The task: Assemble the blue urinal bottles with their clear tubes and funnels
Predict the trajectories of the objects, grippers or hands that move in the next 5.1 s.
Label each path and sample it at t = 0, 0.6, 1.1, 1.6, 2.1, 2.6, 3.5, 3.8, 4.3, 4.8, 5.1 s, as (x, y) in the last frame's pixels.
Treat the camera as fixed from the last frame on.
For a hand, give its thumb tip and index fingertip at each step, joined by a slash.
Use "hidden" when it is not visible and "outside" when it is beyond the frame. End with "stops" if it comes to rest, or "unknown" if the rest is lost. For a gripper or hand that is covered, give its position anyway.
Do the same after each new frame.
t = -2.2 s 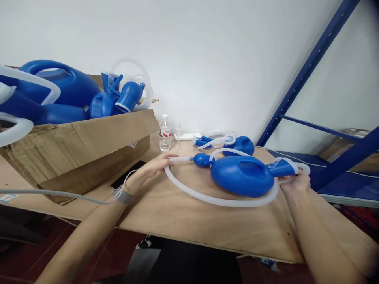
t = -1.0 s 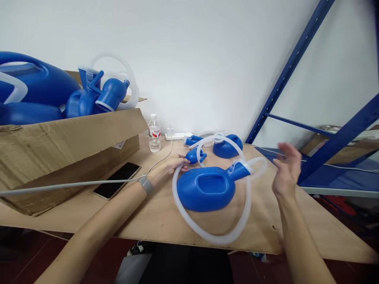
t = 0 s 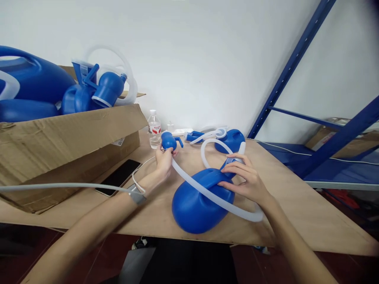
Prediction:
blue urinal bottle: (203, 200) (230, 159) stops
blue funnel with handle: (169, 142) (183, 140) (190, 152) (188, 161) (187, 167) (192, 166) (186, 173) (185, 164) (176, 157) (183, 162) (181, 158)
long clear tube with cap: (240, 212) (205, 206) (205, 203) (205, 209) (207, 207) (208, 207) (209, 218) (204, 208) (204, 200) (207, 206) (206, 206)
clear round lid: hidden hidden (207, 147) (206, 158) (204, 167) (211, 165) (206, 169) (207, 162) (194, 165) (196, 172) (195, 178)
white plastic ring: hidden hidden (205, 147) (204, 157) (202, 166) (209, 164) (202, 167) (203, 160) (192, 153) (201, 157) (204, 156)
small metal hose clamp: hidden hidden (172, 152) (171, 159) (168, 164) (168, 167) (166, 174) hidden hidden hidden hidden
left hand: (173, 147)/(167, 137) (171, 151)/(176, 138) (175, 156)/(177, 146) (176, 152)/(176, 156) (175, 158)/(174, 161) (175, 158)/(176, 160) (177, 167)/(171, 171) (178, 152)/(174, 161) (172, 148)/(168, 157) (180, 160)/(177, 162) (177, 155)/(173, 161)
right hand: (219, 181)/(221, 174) (211, 154)/(211, 135) (198, 150)/(203, 140) (196, 160)/(199, 148) (195, 171)/(198, 159) (199, 166)/(204, 157) (194, 174)/(202, 163) (193, 165)/(204, 156) (202, 161)/(197, 156) (197, 158)/(198, 168) (204, 153)/(202, 161)

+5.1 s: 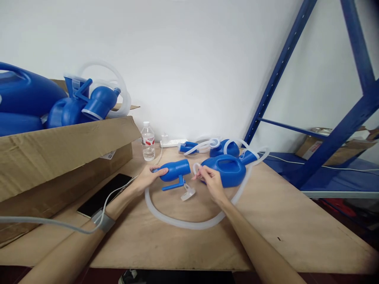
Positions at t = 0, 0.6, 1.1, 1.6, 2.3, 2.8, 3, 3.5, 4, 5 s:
blue funnel with handle: (175, 170) (174, 166) (172, 169) (180, 174) (185, 182) (187, 184) (187, 186) (189, 178) (189, 179) (195, 174)
long clear tube with cap: (203, 226) (203, 221) (202, 224) (204, 222) (207, 227) (211, 239) (212, 241) (214, 235) (199, 239) (201, 236)
white plastic ring: (197, 170) hidden hidden (168, 180) stops
small metal hose clamp: hidden hidden hidden hidden (166, 181) (170, 184) (170, 185) (175, 175) (174, 178) (179, 174)
left hand: (169, 168)/(166, 175) (169, 165)/(167, 167) (167, 164)/(164, 175) (168, 167)/(169, 168) (169, 173)/(162, 184) (171, 179)/(169, 188) (174, 180)/(168, 190) (174, 176)/(170, 186) (172, 173)/(167, 185) unknown
right hand: (198, 165)/(196, 174) (183, 178)/(182, 179) (189, 171)/(183, 179) (192, 167)/(190, 157) (189, 177)/(188, 167) (190, 175)/(188, 168) (189, 175)/(188, 172) (194, 168)/(194, 169) (195, 169)/(194, 168) (197, 157)/(198, 163)

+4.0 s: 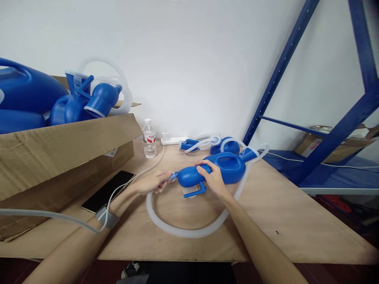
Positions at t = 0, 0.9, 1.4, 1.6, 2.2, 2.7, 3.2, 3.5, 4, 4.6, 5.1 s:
blue funnel with handle: (191, 176) (198, 171) (194, 169) (194, 170) (194, 166) (193, 165) (194, 165) (196, 168) (189, 169) (187, 173) (188, 175)
long clear tube with cap: (201, 233) (203, 231) (204, 230) (202, 238) (198, 205) (199, 226) (200, 222) (207, 228) (282, 214) stops
small metal hose clamp: (176, 174) (181, 171) (176, 169) (177, 170) (177, 170) (177, 166) (178, 168) (176, 168) (173, 168) (170, 173) (169, 175)
right hand: (197, 166)/(196, 165) (199, 155)/(199, 160) (196, 154)/(197, 158) (197, 157)/(197, 158) (197, 157)/(198, 155) (196, 149)/(195, 154) (200, 153)/(200, 153) (199, 155)/(199, 156) (194, 158)/(193, 159) (190, 162)/(190, 162) (190, 163)/(190, 164)

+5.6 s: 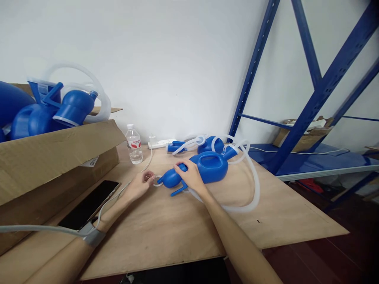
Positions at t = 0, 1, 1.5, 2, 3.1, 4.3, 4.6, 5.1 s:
blue funnel with handle: (173, 177) (160, 193) (160, 193) (160, 193) (160, 193) (165, 191) (163, 179) (147, 167)
long clear tube with cap: (254, 205) (254, 205) (235, 196) (232, 194) (232, 191) (254, 198) (260, 194) (260, 192)
small metal hose clamp: (152, 178) (153, 172) (156, 170) (158, 173) (160, 178) hidden hidden hidden
left hand: (158, 175)/(154, 179) (157, 171)/(153, 170) (154, 168)/(154, 168) (156, 171)/(157, 170) (161, 181)/(163, 180) (164, 202)/(166, 179) (161, 186)/(161, 170) (147, 168)/(141, 162)
right hand: (176, 165)/(175, 166) (186, 173)/(184, 172) (162, 176)/(160, 177) (159, 177)/(159, 174) (163, 178)/(156, 173) (183, 164)/(184, 169) (187, 170)/(186, 161) (176, 183)/(179, 173)

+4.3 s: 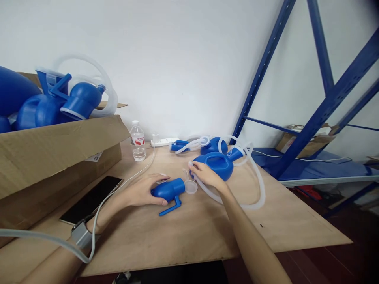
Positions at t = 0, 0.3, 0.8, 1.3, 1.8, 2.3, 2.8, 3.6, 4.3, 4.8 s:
blue urinal bottle: (216, 166) (216, 166) (216, 166) (214, 164) (200, 165) (186, 165) (191, 168) (190, 172) (187, 172) (186, 172)
blue funnel with handle: (169, 190) (167, 177) (150, 165) (151, 167) stops
long clear tube with cap: (261, 203) (265, 199) (266, 196) (266, 196) (264, 229) (285, 204) (284, 207) (288, 205) (290, 210) (291, 212)
left hand: (167, 201)/(170, 177) (165, 185)/(165, 169) (151, 166)/(144, 159) (148, 167)/(148, 159) (157, 173)/(159, 162) (212, 162)/(210, 152) (209, 162)/(204, 155) (206, 170)/(200, 159) (201, 156)/(191, 160) (200, 157)/(191, 159)
right hand: (187, 164)/(188, 169) (190, 170)/(190, 161) (179, 182)/(181, 173) (226, 150)/(235, 142) (229, 155)/(233, 151) (218, 152)/(217, 152) (211, 157)/(214, 152) (232, 148)/(224, 148) (216, 160)/(213, 160) (223, 156)/(219, 156)

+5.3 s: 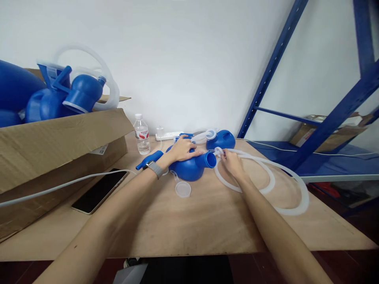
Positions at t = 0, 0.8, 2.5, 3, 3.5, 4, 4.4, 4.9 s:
blue urinal bottle: (189, 166) (187, 162) (187, 162) (187, 162) (187, 162) (179, 157) (178, 157) (183, 158)
long clear tube with cap: (304, 204) (287, 198) (281, 197) (296, 201) (290, 201) stops
white plastic ring: hidden hidden (213, 135) (170, 167) (168, 169) (209, 153) (210, 157) (210, 162)
left hand: (202, 153)/(193, 155) (219, 145)/(221, 149) (214, 130)/(212, 133) (177, 168)/(175, 164) (173, 174)/(170, 172) (212, 163)/(214, 143) (205, 166)/(208, 150) (203, 170)/(208, 155)
right hand: (221, 155)/(220, 153) (223, 143)/(220, 144) (228, 139)/(225, 140) (218, 155)/(216, 157) (221, 154)/(218, 145) (208, 155)/(206, 142) (207, 160)/(206, 146) (204, 164)/(207, 151)

